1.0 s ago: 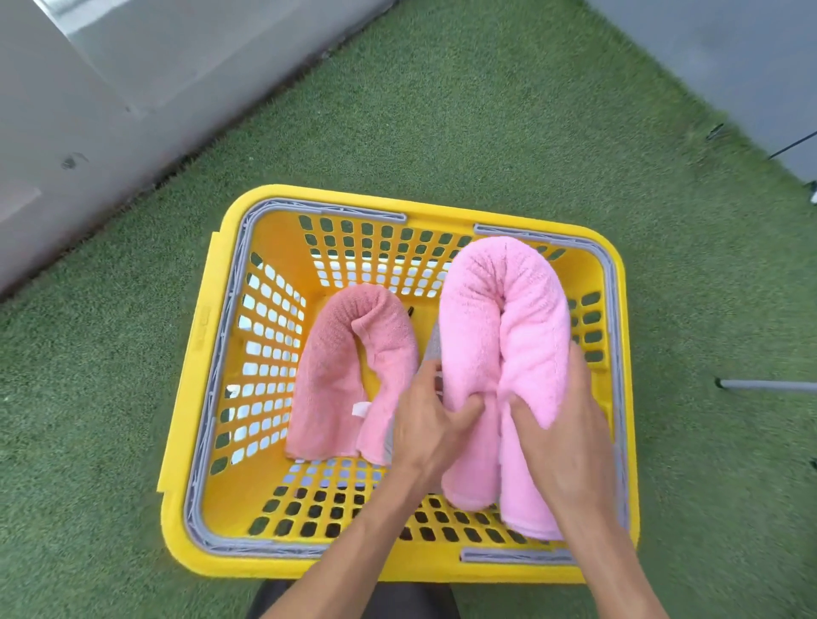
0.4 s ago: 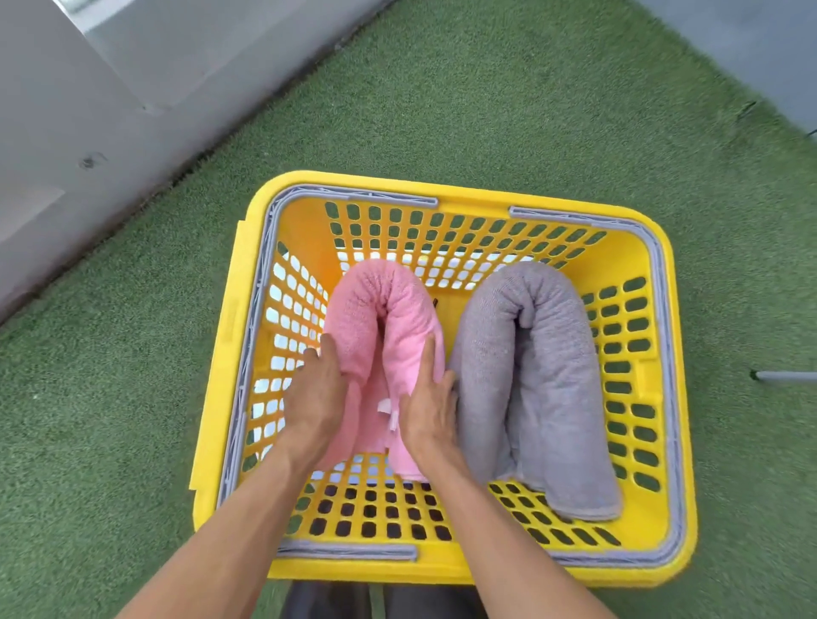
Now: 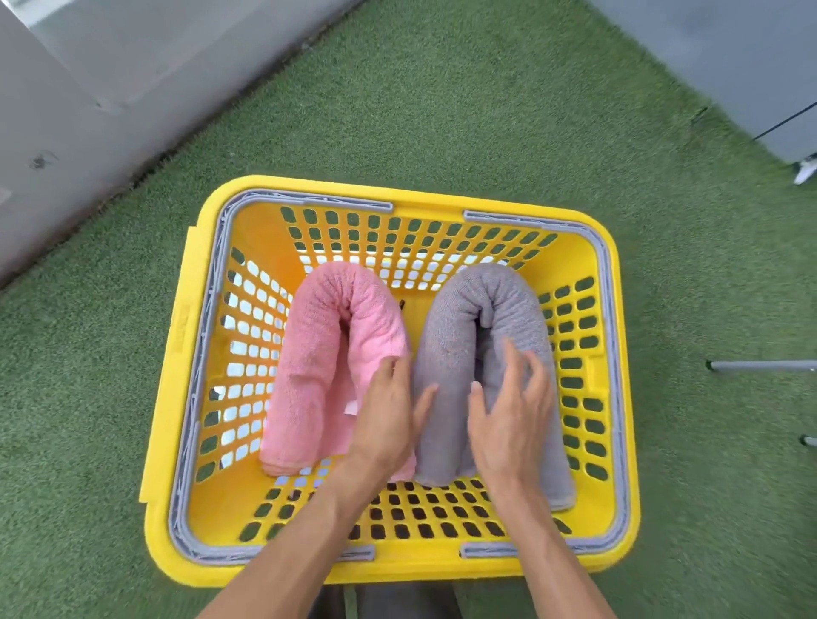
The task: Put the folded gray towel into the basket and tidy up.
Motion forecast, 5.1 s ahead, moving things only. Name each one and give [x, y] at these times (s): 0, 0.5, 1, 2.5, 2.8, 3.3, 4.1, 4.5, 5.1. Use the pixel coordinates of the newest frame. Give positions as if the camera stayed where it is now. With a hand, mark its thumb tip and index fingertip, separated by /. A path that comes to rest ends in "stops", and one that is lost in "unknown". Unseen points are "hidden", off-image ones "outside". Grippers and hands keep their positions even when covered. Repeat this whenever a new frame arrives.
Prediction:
gray folded towel: [488, 364] [495, 366] [448, 363] [334, 361] [334, 361] [334, 361] [339, 363] [378, 356] [489, 352]
gray folded towel: hidden hidden [532, 368] [495, 364] [489, 368] [476, 360] [492, 368] [492, 368] hidden
left hand: [433, 384]/[411, 351] [458, 375]/[433, 357] [403, 367]/[381, 327] [478, 371]/[441, 349] [472, 403]/[425, 354] [420, 393]/[409, 346] [319, 367]/[279, 325] [359, 382]/[319, 351] [466, 393]/[441, 335]
right hand: [474, 381]/[509, 338] [517, 387]/[567, 338] [455, 388]/[511, 336] [507, 402]/[527, 346] [496, 409]/[530, 345] [474, 410]/[511, 347] [361, 379]/[418, 336] [407, 392]/[453, 336] [492, 407]/[535, 349]

